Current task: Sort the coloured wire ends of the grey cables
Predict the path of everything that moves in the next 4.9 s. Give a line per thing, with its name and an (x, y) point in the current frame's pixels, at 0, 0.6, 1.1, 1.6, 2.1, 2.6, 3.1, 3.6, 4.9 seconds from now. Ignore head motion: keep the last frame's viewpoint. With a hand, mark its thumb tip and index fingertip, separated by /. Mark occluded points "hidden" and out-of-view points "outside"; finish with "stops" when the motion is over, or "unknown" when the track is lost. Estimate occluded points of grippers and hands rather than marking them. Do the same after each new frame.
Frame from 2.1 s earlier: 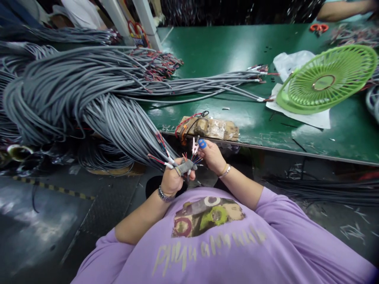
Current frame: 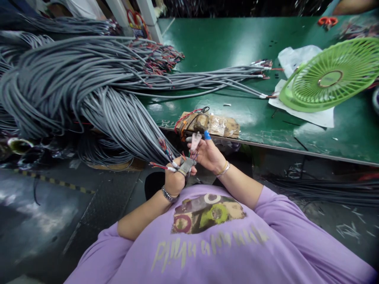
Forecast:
left hand: (191, 160)/(192, 164) (192, 158)/(193, 162) (191, 157)/(192, 162) (191, 157)/(193, 163) (190, 159)/(191, 164) (191, 166)/(192, 172) (192, 166)/(192, 173) (189, 159)/(191, 162) (189, 159)/(192, 163)
right hand: (203, 130)/(192, 141) (200, 130)/(191, 141) (201, 129)/(189, 140) (199, 129)/(191, 139) (204, 129)/(189, 139) (195, 158)/(193, 159) (197, 156)/(191, 158) (197, 136)/(191, 145) (201, 132)/(192, 141)

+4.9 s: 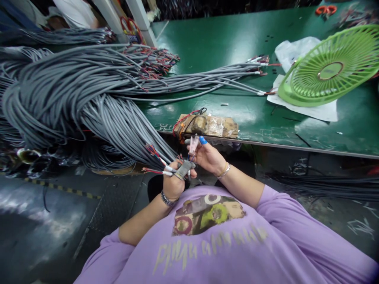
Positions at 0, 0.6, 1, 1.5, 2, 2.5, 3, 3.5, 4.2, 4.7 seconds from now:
bunch of grey cables with coloured wire ends: (172, 170) (173, 167) (174, 166) (174, 168) (176, 177) (172, 173) (166, 170) (175, 175) (169, 170) (168, 169)
left hand: (188, 162)/(191, 166) (189, 159)/(190, 162) (189, 158)/(191, 163) (189, 161)/(191, 166) (192, 170)/(192, 173) (187, 167)/(189, 173) (183, 163)/(183, 169) (189, 169)/(189, 173) (186, 162)/(187, 167) (183, 160)/(184, 163)
right hand: (199, 134)/(191, 144) (199, 131)/(190, 143) (198, 131)/(190, 141) (202, 131)/(189, 145) (193, 164)/(195, 164) (192, 166)/(194, 164) (193, 174)/(198, 175) (190, 169)/(193, 167) (200, 133)/(191, 146) (200, 136)/(193, 150)

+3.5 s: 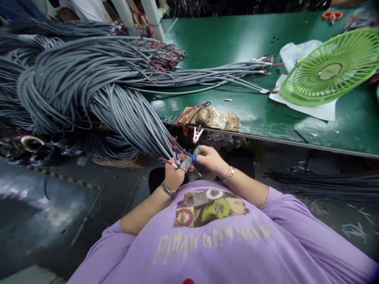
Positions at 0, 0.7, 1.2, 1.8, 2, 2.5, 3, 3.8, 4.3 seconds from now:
bunch of grey cables with coloured wire ends: (178, 163) (172, 157) (171, 156) (174, 153) (171, 156) (172, 163) (173, 161) (177, 152) (165, 157)
left hand: (191, 158)/(191, 162) (189, 150)/(189, 155) (186, 148)/(186, 152) (188, 147)/(188, 152) (185, 149)/(186, 154) (186, 156)/(187, 161) (190, 158)/(189, 162) (193, 147)/(192, 150) (184, 152)/(187, 156)
right hand: (192, 158)/(195, 157) (203, 124)/(193, 137) (203, 127)/(196, 141) (202, 123)/(192, 133) (203, 129)/(194, 140) (193, 153)/(193, 154) (198, 145)/(195, 150) (199, 124)/(193, 135) (206, 128)/(198, 140)

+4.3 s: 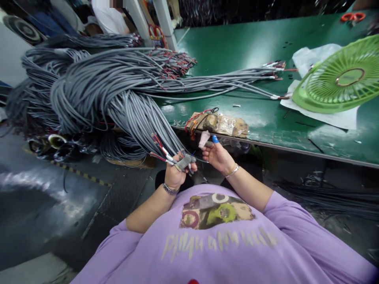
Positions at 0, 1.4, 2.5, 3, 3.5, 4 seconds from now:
bunch of grey cables with coloured wire ends: (172, 160) (147, 187) (150, 184) (148, 173) (188, 158) (177, 163)
left hand: (190, 157)/(193, 160) (156, 175)/(168, 169) (157, 177)/(165, 166) (162, 164)/(177, 162) (203, 163)/(200, 159) (195, 165)/(193, 165)
right hand: (213, 133)/(205, 145) (214, 163)/(215, 160) (179, 178)/(177, 176) (196, 167)/(190, 160) (194, 169)/(193, 169) (194, 164)/(196, 159)

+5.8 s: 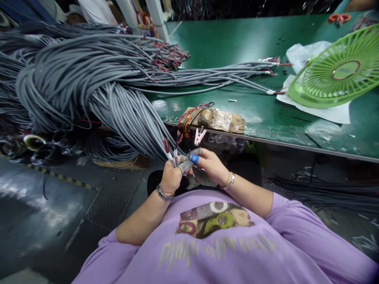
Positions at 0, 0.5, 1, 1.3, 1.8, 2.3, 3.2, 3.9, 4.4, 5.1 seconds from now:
bunch of grey cables with coloured wire ends: (175, 159) (176, 160) (172, 159) (169, 159) (169, 160) (166, 156) (174, 153) (170, 156) (172, 153) (168, 157)
left hand: (193, 161)/(191, 171) (193, 161)/(192, 170) (190, 158)/(188, 167) (188, 158)/(187, 166) (188, 158)/(187, 165) (185, 155)/(184, 161) (193, 151)/(192, 157) (189, 153)/(188, 159) (191, 150)/(191, 156) (187, 151)/(188, 157)
right hand: (190, 157)/(192, 158) (191, 154)/(194, 158) (189, 156)/(193, 158) (190, 157)/(195, 160) (190, 155)/(194, 158) (207, 138)/(200, 148) (204, 125)/(197, 134) stops

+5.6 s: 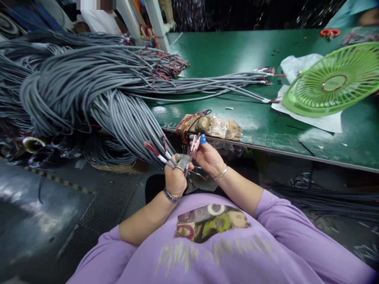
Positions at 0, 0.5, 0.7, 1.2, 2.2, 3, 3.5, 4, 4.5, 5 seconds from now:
bunch of grey cables with coloured wire ends: (169, 161) (169, 163) (166, 167) (170, 168) (171, 168) (189, 161) (188, 164) (171, 168) stops
left hand: (187, 156)/(187, 162) (187, 159)/(188, 165) (184, 161)/(184, 168) (186, 163)/(186, 169) (186, 164)/(186, 170) (192, 167)/(191, 171) (192, 169)/(191, 170) (186, 166)/(185, 171) stops
right hand: (199, 133)/(195, 140) (204, 133)/(195, 139) (204, 137)/(196, 144) (187, 164)/(191, 161) (185, 163)/(191, 163) (196, 157)/(198, 157) (192, 164)/(195, 164) (186, 167)/(190, 165) (189, 164)/(194, 164) (190, 165)/(194, 164)

